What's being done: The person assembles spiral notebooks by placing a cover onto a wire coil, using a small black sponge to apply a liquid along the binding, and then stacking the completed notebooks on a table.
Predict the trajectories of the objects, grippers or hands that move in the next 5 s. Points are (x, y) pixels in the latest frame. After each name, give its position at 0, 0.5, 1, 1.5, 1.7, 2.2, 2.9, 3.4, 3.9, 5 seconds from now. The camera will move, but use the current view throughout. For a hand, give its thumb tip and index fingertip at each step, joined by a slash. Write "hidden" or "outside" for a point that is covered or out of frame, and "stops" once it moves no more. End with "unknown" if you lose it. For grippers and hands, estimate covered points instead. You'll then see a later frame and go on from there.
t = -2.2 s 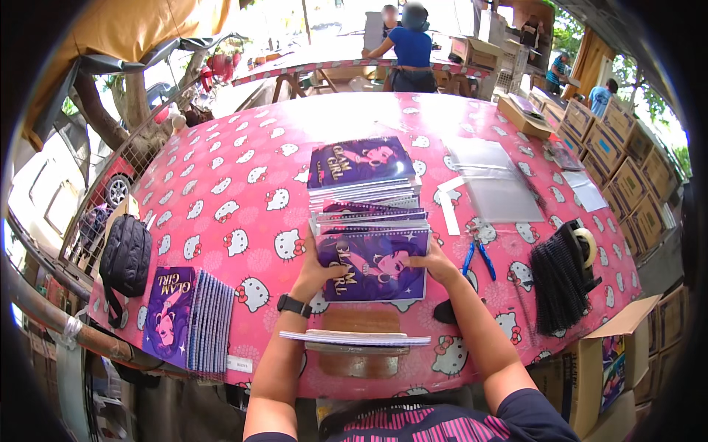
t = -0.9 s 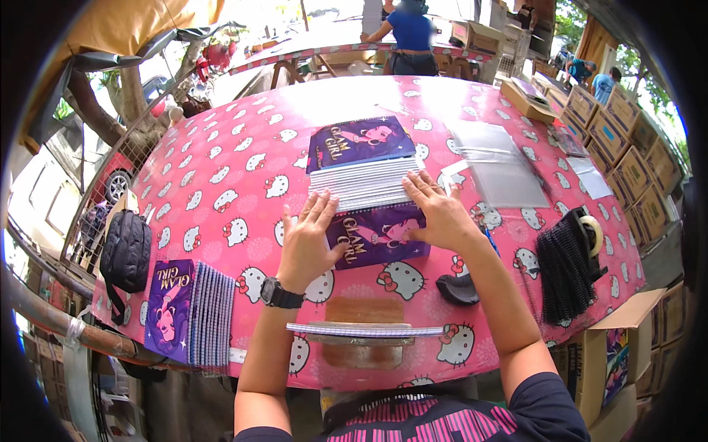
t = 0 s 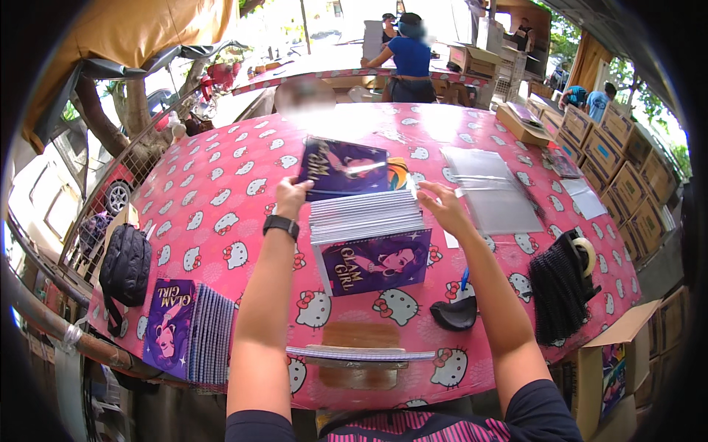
purple Glam Girl notebook: (345, 169) (355, 208) (372, 285) (368, 277) (364, 266) (360, 273) (371, 277) (365, 269) stops
black spiral coil: hidden hidden hidden hidden hidden hidden hidden hidden (495, 321) (455, 354)
left hand: (300, 182)/(290, 178) (294, 239)/(285, 224) (346, 288)/(308, 250) (343, 308)/(299, 260) (344, 298)/(301, 255) (344, 306)/(300, 261) (348, 301)/(307, 257) (316, 298)/(294, 267) (284, 340)/(287, 323) (405, 366)/(415, 358)
right hand: (410, 195)/(414, 183) (415, 226)/(417, 202) (395, 271)/(427, 233) (401, 308)/(426, 253) (399, 286)/(427, 240) (398, 263)/(409, 213) (401, 293)/(409, 250) (410, 287)/(421, 247) (455, 313)/(451, 301) (441, 360)/(437, 350)

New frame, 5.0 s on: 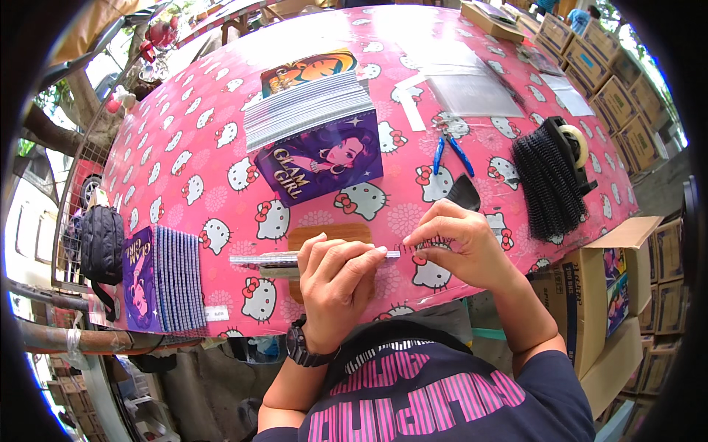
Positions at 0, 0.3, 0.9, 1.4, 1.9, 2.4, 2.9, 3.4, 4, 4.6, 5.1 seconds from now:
purple Glam Girl notebook: (313, 259) (314, 258) (315, 265) (313, 260) (314, 254) (313, 257) (311, 260) (314, 256) (324, 255) (332, 251) (337, 248)
small black sponge: (464, 193) (464, 193) (464, 193) (464, 193) (448, 201) (435, 232) (403, 230) (380, 219) (358, 239) (328, 218) (316, 225)
black spiral coil: (434, 243) (432, 242) (428, 257) (429, 257) (439, 243) (443, 250) (457, 276) (443, 236) (421, 246) (395, 239) (371, 239)
left hand: (374, 263)/(382, 251) (379, 261)/(381, 254) (378, 280)/(383, 275) (393, 269)/(395, 248) (402, 259)/(394, 245) (397, 262)/(389, 241) (362, 264)/(346, 238) (350, 263)/(322, 221) (338, 261)/(296, 215) (276, 258)/(253, 237) (265, 256)/(257, 238)
right hand: (418, 253)/(410, 239) (419, 255)/(408, 244) (423, 265)/(409, 256) (428, 245)/(418, 209) (440, 223)/(448, 188) (470, 211)/(421, 222) (414, 231)/(397, 226) (392, 234)/(377, 224) (362, 240)/(344, 224) (330, 222)/(320, 223) (301, 231)/(292, 232)

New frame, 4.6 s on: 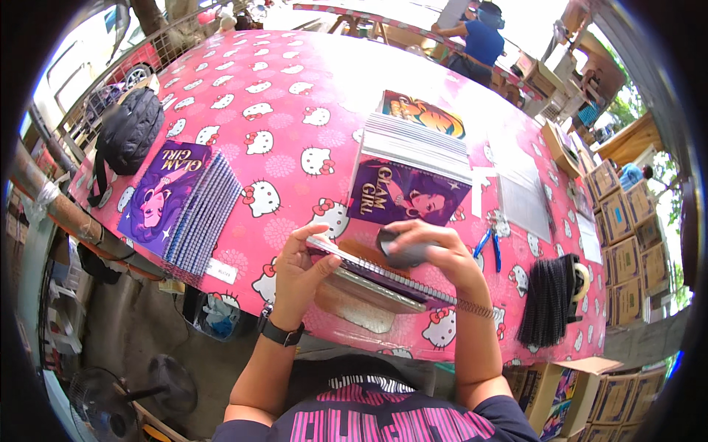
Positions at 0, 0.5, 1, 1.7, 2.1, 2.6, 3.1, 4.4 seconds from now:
purple Glam Girl notebook: (382, 276) (387, 276) (392, 271) (397, 288) (355, 240) (159, 198) (168, 186) (168, 186)
purple Glam Girl notebook: (407, 197) (407, 197) (407, 197) (407, 197) (407, 197) (400, 196) (420, 189) (344, 282)
small black sponge: (403, 249) (395, 249) (369, 251) stops
black spiral coil: (426, 291) (411, 282) (406, 272) (401, 279) (359, 214) (187, 200) (191, 198) hidden
left hand: (337, 257)/(324, 226) (326, 249)/(324, 228) (338, 250)/(338, 233) (408, 288)/(397, 265) (239, 225)/(241, 217) (111, 230)/(109, 221) (124, 210)/(109, 193) (296, 268)/(291, 231)
right hand: (415, 254)/(395, 249) (397, 249)/(373, 244) (405, 254)/(404, 222) (412, 292)/(427, 277) (465, 234)/(486, 178) (430, 180)/(435, 162) (478, 211)/(491, 195) (422, 312)/(429, 279)

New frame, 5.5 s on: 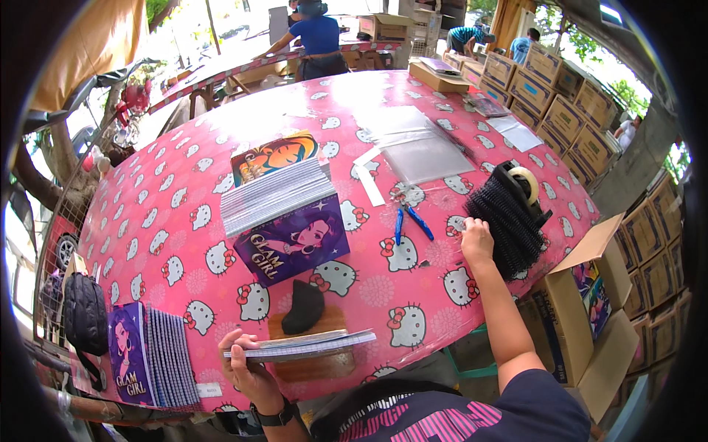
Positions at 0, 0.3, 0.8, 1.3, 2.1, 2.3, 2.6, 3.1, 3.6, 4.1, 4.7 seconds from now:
small black sponge: (303, 307) (303, 307) (303, 307) (303, 307) (302, 313) (316, 306) (359, 295) (363, 303) (348, 303) (333, 322) (292, 317)
black spiral coil: (470, 238) (425, 263) (407, 295) (397, 314) (400, 339) (402, 340) (401, 343) (427, 330) (404, 324) (385, 333) (332, 342)
left hand: (234, 350)/(235, 332) (292, 360)/(240, 329) (356, 332)/(358, 316) (353, 337)/(355, 334) (368, 345)/(362, 337) (370, 346)/(363, 328) (370, 344)/(360, 334) (338, 353)/(320, 322) (319, 352)/(298, 318) (303, 352)/(274, 316) (263, 350)/(238, 330)
right hand: (467, 229)/(468, 223) (423, 265)/(412, 249) (383, 321)/(374, 313) (383, 328)/(360, 309) (318, 323)/(294, 291) (321, 315)/(308, 297) (381, 286)/(350, 295) (381, 326)/(360, 311) (365, 329)/(346, 317) (342, 330)/(324, 319) (313, 332)/(298, 324)

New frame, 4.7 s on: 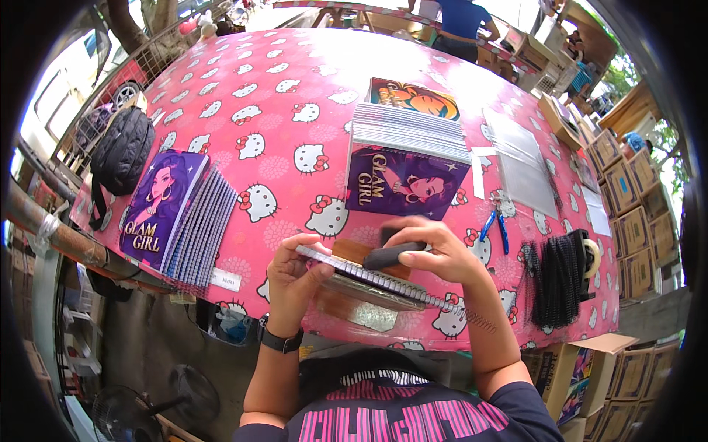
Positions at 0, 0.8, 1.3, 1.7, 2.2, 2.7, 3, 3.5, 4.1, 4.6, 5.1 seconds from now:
purple Glam Girl notebook: (376, 281) (385, 281) (408, 292) (400, 297) (168, 153) (180, 206) (176, 208) (180, 206) (160, 209) stops
purple Glam Girl notebook: (404, 185) (404, 185) (404, 185) (404, 185) (404, 185) (404, 185) (404, 185) (404, 185) (404, 185) (463, 197) (382, 257)
small black sponge: (393, 252) (367, 258) (390, 244) stops
black spiral coil: (418, 295) (394, 286) (426, 285) (406, 288) (230, 142) (139, 198) (139, 200) (143, 197) hidden hidden hidden
stack of spiral-bound purple notebooks: (196, 228) (196, 228) (196, 228) (196, 228) (196, 228) (193, 253) (191, 254) (201, 252) (199, 226) stops
left hand: (330, 269)/(314, 236) (320, 260)/(316, 237) (401, 284)/(396, 269) (406, 289)/(397, 280) (131, 245)/(131, 226) (117, 230)/(130, 218) (111, 236)/(129, 220) (118, 238)/(131, 221) (124, 330)/(105, 322) (282, 279)/(250, 253) (322, 251)/(314, 224)
right hand: (413, 277)/(389, 262) (393, 257)/(363, 246) (403, 303)/(413, 261) (413, 294)/(402, 271) (243, 17)/(233, 9) (212, 141)/(212, 144) (210, 144)/(211, 147) (217, 140)/(213, 146) (465, 166)/(478, 159) (495, 209)/(503, 207) (441, 299)/(445, 284)

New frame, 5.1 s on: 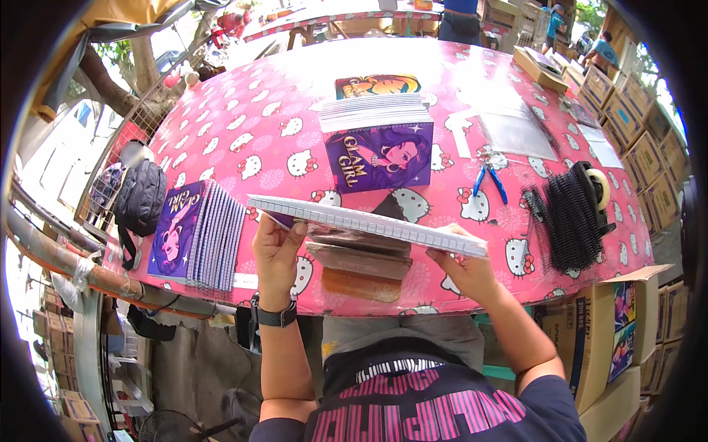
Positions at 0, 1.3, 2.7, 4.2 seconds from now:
purple Glam Girl notebook: (368, 227) (346, 252) (342, 249) (344, 245)
small black sponge: (388, 209) (388, 209) (388, 209) (413, 230)
black spiral coil: hidden (529, 201) (437, 260) (454, 262)
left hand: (301, 226)/(290, 205) (275, 226)/(288, 214) (418, 267)/(420, 248) (387, 255)/(369, 214)
right hand: (431, 252)/(430, 235) (526, 206)/(532, 203) (433, 256)/(420, 225) (435, 235)/(417, 231)

